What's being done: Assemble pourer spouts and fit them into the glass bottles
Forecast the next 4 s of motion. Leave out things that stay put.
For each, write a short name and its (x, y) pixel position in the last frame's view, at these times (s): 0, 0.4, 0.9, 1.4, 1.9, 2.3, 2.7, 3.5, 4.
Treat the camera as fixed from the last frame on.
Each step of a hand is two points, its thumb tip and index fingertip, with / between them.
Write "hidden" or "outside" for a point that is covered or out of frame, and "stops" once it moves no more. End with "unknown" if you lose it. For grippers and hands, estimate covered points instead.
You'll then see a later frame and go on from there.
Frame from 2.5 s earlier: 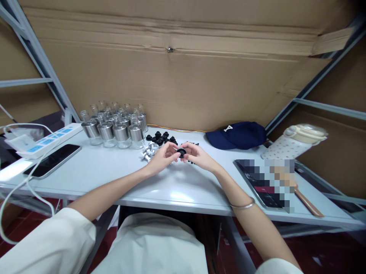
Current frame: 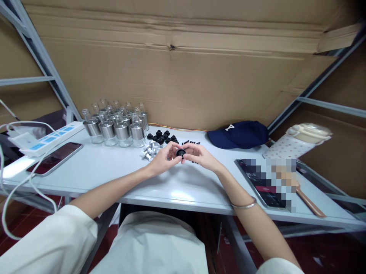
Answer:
left hand: (183, 158)/(181, 151) (183, 158)/(181, 151) (183, 158)/(179, 153) (180, 159)/(178, 151) (181, 159)/(182, 149) (185, 163)/(187, 155) (182, 160)/(187, 152) stops
right hand: (182, 157)/(179, 152) (182, 158)/(179, 153) (182, 160)/(180, 153) (183, 160)/(183, 149) (183, 159)/(186, 152) (187, 147)/(187, 150) (194, 141)/(190, 144) (206, 152)/(205, 153) (211, 155)/(206, 154)

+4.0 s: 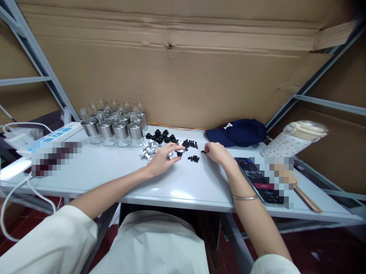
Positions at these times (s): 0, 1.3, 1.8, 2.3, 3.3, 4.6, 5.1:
thin black nozzle tube: (203, 151) (185, 142) (185, 142) (184, 141) hidden hidden hidden
thin black nozzle tube: hidden hidden hidden hidden hidden (198, 146) (188, 146)
right hand: (209, 153)/(205, 152) (187, 145)/(184, 144) (189, 145)/(186, 145) (179, 155)/(180, 143) (181, 154)/(185, 158) (199, 146)/(198, 146) (188, 147)/(186, 148)

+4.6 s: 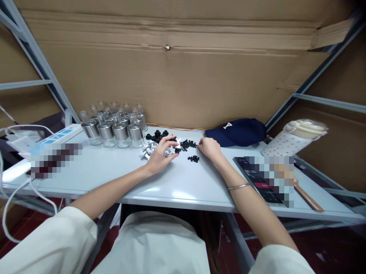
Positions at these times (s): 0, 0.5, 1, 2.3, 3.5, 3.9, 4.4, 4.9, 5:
thin black nozzle tube: (198, 146) (188, 147) (190, 140) (184, 141) (184, 141) (182, 140) (181, 136) hidden hidden
right hand: (199, 146)/(198, 146) (187, 147)/(186, 149) (190, 141)/(192, 143) (184, 141)/(182, 139) (186, 137)/(184, 145) (184, 142)/(186, 150) (183, 144)/(184, 144) (181, 150)/(181, 144) (181, 150)/(181, 144)

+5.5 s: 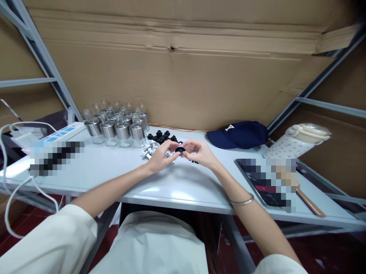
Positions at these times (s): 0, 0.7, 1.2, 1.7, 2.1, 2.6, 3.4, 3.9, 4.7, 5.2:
silver pourer spout with black stopper: (180, 151) (188, 137) (200, 130) (199, 131) (199, 132) (197, 135) (190, 142) (190, 147) (130, 99) (136, 113)
thin black nozzle tube: hidden (193, 130) (205, 123) (204, 124) (204, 123) (204, 125) (196, 132) (196, 138) (130, 88) (137, 106)
glass bottle with steel sleeve: (138, 134) (135, 132) (136, 133) (181, 159) (184, 165) (182, 168) (182, 169) (182, 171) (136, 126) (138, 132)
left hand: (179, 153)/(180, 148) (143, 120)/(135, 109) (137, 115)/(133, 109) (181, 135)/(184, 124) (186, 153)/(192, 142) (185, 156)/(186, 140) (190, 160)/(188, 144) (188, 161)/(187, 150) (139, 112)/(127, 104) (141, 121)/(133, 115)
right hand: (182, 155)/(182, 149) (187, 141)/(185, 136) (197, 133)/(194, 128) (197, 134)/(194, 129) (197, 136)/(192, 129) (198, 144)/(192, 133) (191, 154)/(185, 144) (192, 154)/(184, 149) (210, 136)/(202, 129) (181, 134)/(175, 133)

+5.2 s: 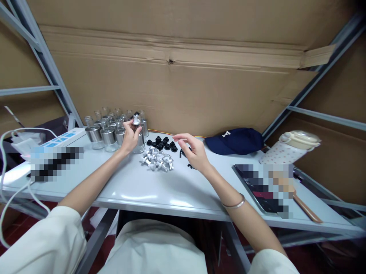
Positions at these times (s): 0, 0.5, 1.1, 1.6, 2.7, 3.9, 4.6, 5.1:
silver pourer spout: hidden (173, 158) (176, 160) (182, 153) stops
small black spout cap: hidden hidden hidden hidden hidden hidden (188, 163) (185, 151)
left hand: (141, 127)/(133, 122) (143, 128)/(134, 120) (172, 152)/(177, 150) (177, 155)/(180, 153) (181, 163)/(187, 157) (180, 161)/(184, 155) (176, 160)/(182, 158) (176, 160)/(183, 157)
right hand: (180, 141)/(174, 140) (174, 159)/(172, 158) (177, 160)/(177, 159) (182, 154)/(179, 151) (182, 150)/(181, 150) (182, 148)/(181, 149) (186, 162)/(189, 163) (186, 154)/(183, 154)

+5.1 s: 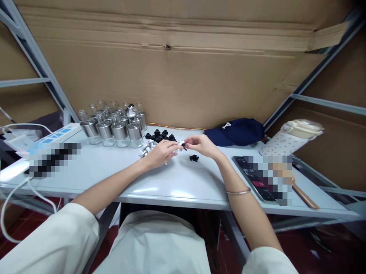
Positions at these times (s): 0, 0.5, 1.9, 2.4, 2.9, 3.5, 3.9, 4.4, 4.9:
silver pourer spout: (180, 145) (180, 143) (183, 147) (181, 144) (182, 145) (186, 138) (191, 130) (193, 129) (180, 140)
black ribbed stopper: hidden hidden hidden hidden hidden hidden (158, 132) (166, 130) (172, 139)
left hand: (176, 153)/(182, 149) (177, 154)/(183, 149) (179, 156)/(185, 150) (179, 155)/(183, 148) (179, 157)/(184, 151) (170, 141)/(172, 135) (156, 130)/(161, 128) (164, 133)/(167, 130) (173, 139)/(170, 138)
right hand: (185, 146)/(183, 146) (185, 142)/(181, 140) (187, 143)/(181, 143) (185, 136)/(189, 145) (183, 139)/(192, 147) (187, 132)/(191, 141) (194, 126)/(193, 130) (196, 126)/(193, 128) (181, 142)/(184, 140)

